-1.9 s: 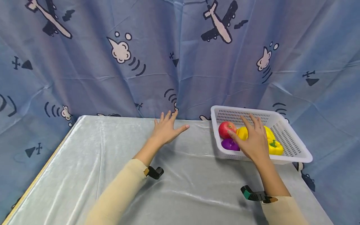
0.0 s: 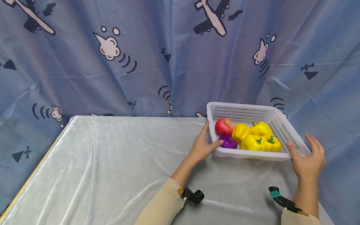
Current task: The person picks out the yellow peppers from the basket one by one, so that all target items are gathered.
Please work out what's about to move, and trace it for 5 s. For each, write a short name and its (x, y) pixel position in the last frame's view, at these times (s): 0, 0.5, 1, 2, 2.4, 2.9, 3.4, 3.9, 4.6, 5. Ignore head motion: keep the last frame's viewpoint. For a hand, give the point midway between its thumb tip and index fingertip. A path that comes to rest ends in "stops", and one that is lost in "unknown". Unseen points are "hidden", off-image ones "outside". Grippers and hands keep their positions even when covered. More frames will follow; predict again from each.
white plastic basket: (256, 132) (257, 132) (253, 130) (201, 121) (178, 124) (168, 127) stops
left hand: (220, 130) (220, 132) (216, 132) (161, 124) (137, 128) (128, 130) stops
right hand: (304, 139) (305, 143) (301, 144) (252, 130) (229, 132) (217, 133) (214, 135) (214, 135) (214, 122) (213, 123)

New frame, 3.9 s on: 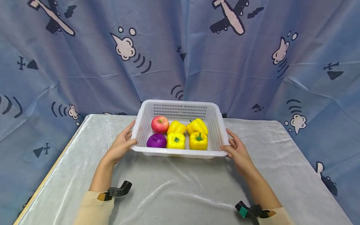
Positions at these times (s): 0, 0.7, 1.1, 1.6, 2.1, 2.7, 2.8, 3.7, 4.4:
left hand: (142, 131) (142, 131) (142, 131) (142, 131) (154, 125) (182, 134) (183, 135) (182, 139) (181, 138)
right hand: (229, 136) (228, 123) stops

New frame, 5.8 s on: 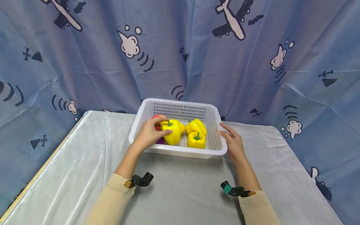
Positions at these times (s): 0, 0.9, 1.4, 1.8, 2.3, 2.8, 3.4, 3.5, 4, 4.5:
yellow bell pepper: (172, 132) (148, 113) (132, 108) (129, 107) (127, 107) (123, 109) (124, 115) (124, 116) (125, 120) (125, 120)
left hand: (177, 126) (153, 107) (135, 103) (132, 103) (130, 103) (128, 105) (129, 110) (129, 111) (131, 115) (132, 116)

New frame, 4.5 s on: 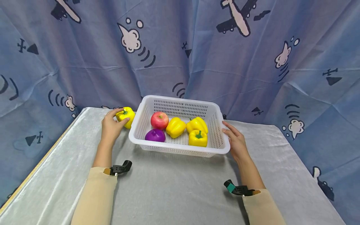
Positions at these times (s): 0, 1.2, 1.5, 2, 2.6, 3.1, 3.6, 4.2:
left hand: (132, 113) (128, 111) (128, 106) (136, 102) (146, 102) (167, 110) (194, 120) (210, 128)

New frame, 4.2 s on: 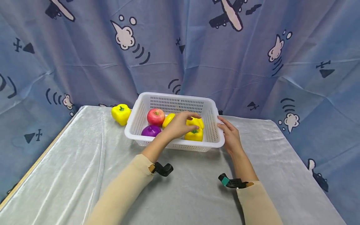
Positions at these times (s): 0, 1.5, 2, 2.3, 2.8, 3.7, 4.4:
yellow bell pepper: (194, 134) (194, 134) (194, 133) (194, 133) (193, 130) (170, 121) (147, 117)
left hand: (205, 123) (204, 132) (203, 131) (202, 131) (202, 127) (178, 118) (154, 115)

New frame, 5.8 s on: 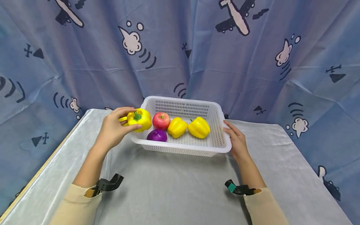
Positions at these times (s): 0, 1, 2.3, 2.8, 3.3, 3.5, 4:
yellow bell pepper: (139, 120) (123, 118) (122, 131) (124, 133) stops
left hand: (144, 118) (128, 115) (130, 126) (132, 129) (132, 128) (132, 127) (131, 118)

